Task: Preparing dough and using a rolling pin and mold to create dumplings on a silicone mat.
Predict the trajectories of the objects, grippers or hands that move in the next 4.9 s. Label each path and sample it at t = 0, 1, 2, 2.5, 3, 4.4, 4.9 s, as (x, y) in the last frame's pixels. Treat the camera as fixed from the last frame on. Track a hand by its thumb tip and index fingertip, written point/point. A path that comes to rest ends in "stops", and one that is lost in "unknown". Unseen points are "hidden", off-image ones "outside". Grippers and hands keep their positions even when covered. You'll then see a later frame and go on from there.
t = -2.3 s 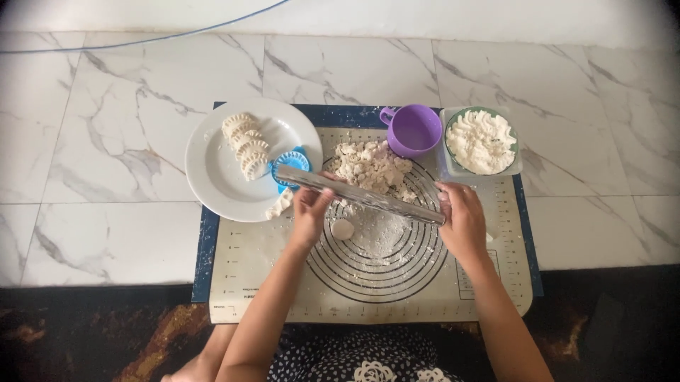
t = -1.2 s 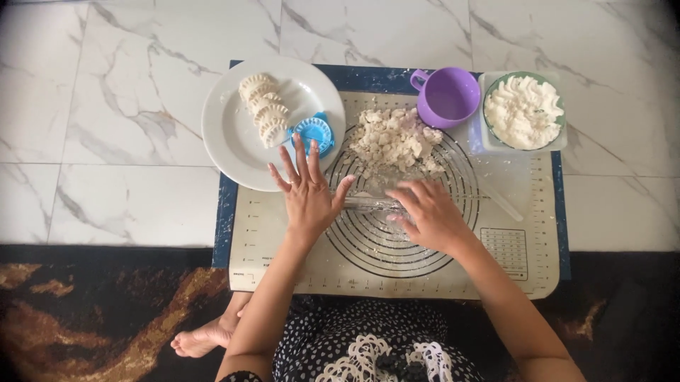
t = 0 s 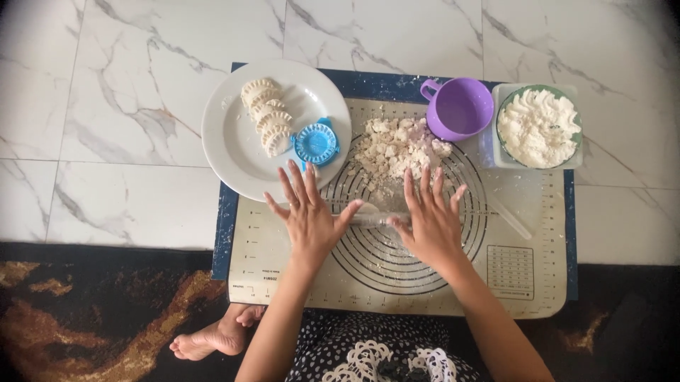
left hand: (359, 203)/(306, 163) (362, 189)/(317, 151) (364, 208)/(318, 164) (367, 213)/(318, 167) (367, 200)/(321, 155) (368, 218)/(316, 170) (369, 199)/(323, 155)
right hand: (388, 213)/(408, 169) (390, 185)/(411, 147) (390, 206)/(415, 166) (395, 207)/(417, 170) (393, 193)/(414, 155) (392, 212)/(409, 175) (394, 190)/(411, 152)

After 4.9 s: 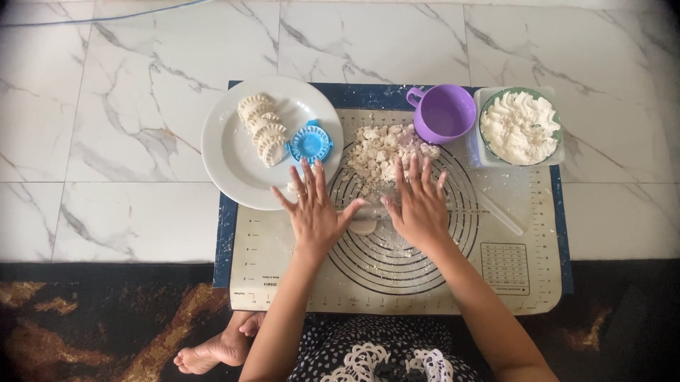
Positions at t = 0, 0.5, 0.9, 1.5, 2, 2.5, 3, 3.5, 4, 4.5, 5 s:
metal rolling pin: (373, 213) (373, 209) (373, 222) (375, 223) (376, 223) (403, 218) (454, 213) (460, 215) stops
clear plastic knife: (495, 209) (495, 209) (495, 209) (495, 209) (495, 209) (495, 209) (495, 209) (495, 209) (475, 194) (400, 212) (383, 218)
left hand: (362, 202)/(317, 163) (362, 199)/(316, 159) (364, 218)/(320, 178) (365, 221)/(318, 177) (368, 224)/(315, 184) (357, 237)/(340, 204) (372, 242)/(363, 199) (373, 237)/(364, 203) (369, 221)/(355, 194) (370, 221)/(354, 195) (369, 228)/(358, 197)
right hand: (384, 192)/(399, 157) (380, 191)/(395, 158) (380, 217)/(394, 180) (384, 223)/(395, 186) (380, 230)/(392, 188) (433, 231)/(436, 217) (471, 231)/(480, 215) (489, 212)/(494, 201) (496, 210)/(495, 200) (413, 226)/(409, 220) (398, 224)/(392, 222)

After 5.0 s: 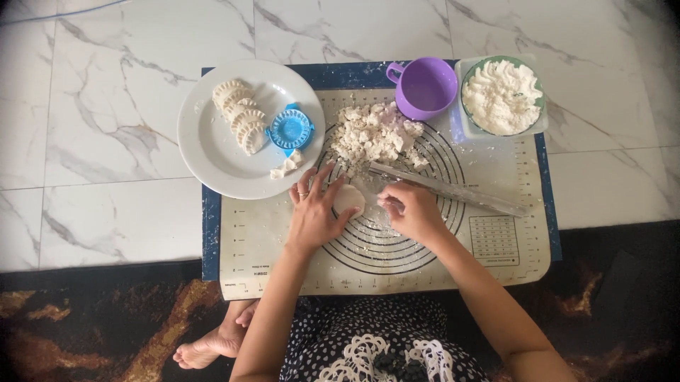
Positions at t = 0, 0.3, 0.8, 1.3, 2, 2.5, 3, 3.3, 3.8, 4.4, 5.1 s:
metal rolling pin: (447, 189) (447, 189) (447, 189) (430, 195) (366, 200) (370, 210) (371, 210) (367, 193) (371, 202) (374, 203) (370, 198)
round dough wrapper: (350, 201) (350, 211) (366, 201) (356, 211) stops
clear plastic knife: (372, 198) (366, 212) (460, 161) (486, 166) stops
left hand: (358, 209)/(345, 179) (352, 208)/(343, 198) (367, 204)/(362, 185) (332, 207)/(318, 187) (354, 171)/(312, 138) (361, 193)/(324, 160) (362, 205)/(322, 172) (359, 173)/(313, 140) (363, 189)/(319, 157) (370, 202)/(324, 163) (359, 180)/(312, 152)
right hand: (388, 204)/(381, 201) (382, 216)/(375, 214) (480, 170)/(480, 159) (433, 200)/(432, 185) (368, 182)/(379, 143) (369, 195)/(385, 159) (369, 202)/(385, 163) (359, 166)/(383, 124) (364, 178)/(383, 140) (371, 193)/(390, 153) (358, 173)/(376, 134)

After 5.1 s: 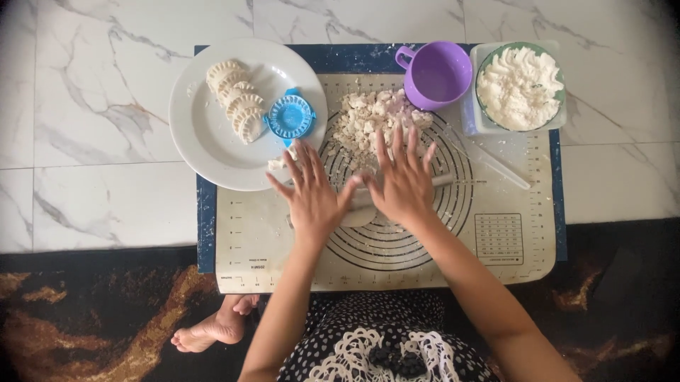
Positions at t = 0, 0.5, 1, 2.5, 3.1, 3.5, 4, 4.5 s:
metal rolling pin: (371, 197) (367, 212) (368, 212) (368, 215) (370, 217) (366, 218) (365, 208) (371, 212)
left hand: (360, 177)/(311, 145) (359, 199)/(311, 165) (362, 199)/(313, 164) (360, 187)/(304, 153) (362, 190)/(311, 155) (355, 190)/(308, 151) (352, 170)/(302, 132) (366, 201)/(326, 156)
right hand: (359, 170)/(379, 128) (359, 193)/(380, 151) (361, 193)/(384, 150) (353, 189)/(382, 144) (357, 191)/(381, 146) (360, 190)/(378, 146) (355, 170)/(373, 124) (360, 187)/(378, 142)

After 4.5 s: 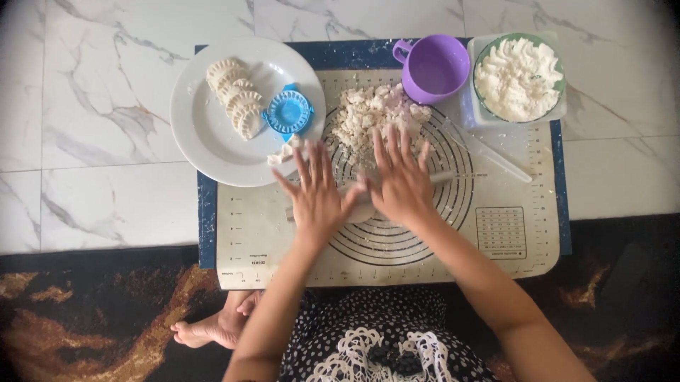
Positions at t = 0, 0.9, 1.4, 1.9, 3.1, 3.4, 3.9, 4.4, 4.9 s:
metal rolling pin: (369, 194) (388, 207) (447, 170) (450, 180) stops
round dough wrapper: (358, 206) (358, 206) (355, 201) (357, 199) (355, 200) (357, 204) (350, 198) (376, 202) (393, 199)
clear plastic knife: (495, 157) (495, 157) (495, 157) (479, 145) (381, 205) (380, 209) (371, 213) (378, 214) (387, 215)
left hand: (364, 185)/(324, 143) (331, 203)/(333, 177) (369, 215)/(351, 170) (353, 225)/(359, 176) (358, 216)/(353, 173) (350, 200)/(348, 186) (344, 194)/(341, 190) (377, 186)/(368, 155) (314, 129)/(276, 91)
right hand: (357, 171)/(375, 126) (396, 210)/(390, 193) (447, 183)/(453, 165) (487, 159)/(494, 152) (397, 209)/(391, 203) (396, 213)/(390, 208) (388, 213)/(380, 211) (379, 225)/(373, 187) (405, 208)/(401, 181)

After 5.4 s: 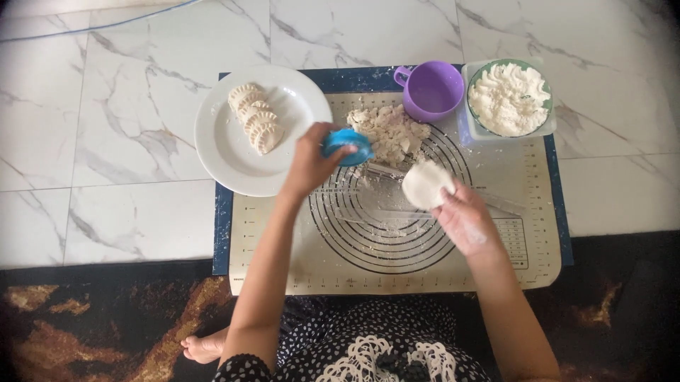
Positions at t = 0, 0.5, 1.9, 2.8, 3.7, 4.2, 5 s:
round dough wrapper: (428, 186) (443, 153) (394, 177) (383, 141) (377, 139) (408, 163) (414, 168)
blue dumpling mold: (347, 146) (394, 171) (390, 175) (380, 140) (376, 139) (406, 162) (413, 167)
left hand: (357, 152)/(344, 128) (381, 152)/(391, 160) (376, 163)/(390, 158) (358, 146)/(368, 132) (372, 152)/(372, 133) (405, 175)/(396, 171) (413, 185)/(404, 172)
right hand: (439, 188)/(427, 168) (455, 155)/(448, 136) (401, 176)/(404, 147) (378, 134)/(389, 116) (381, 154)/(384, 118) (441, 134)/(396, 143) (430, 137)/(411, 155)

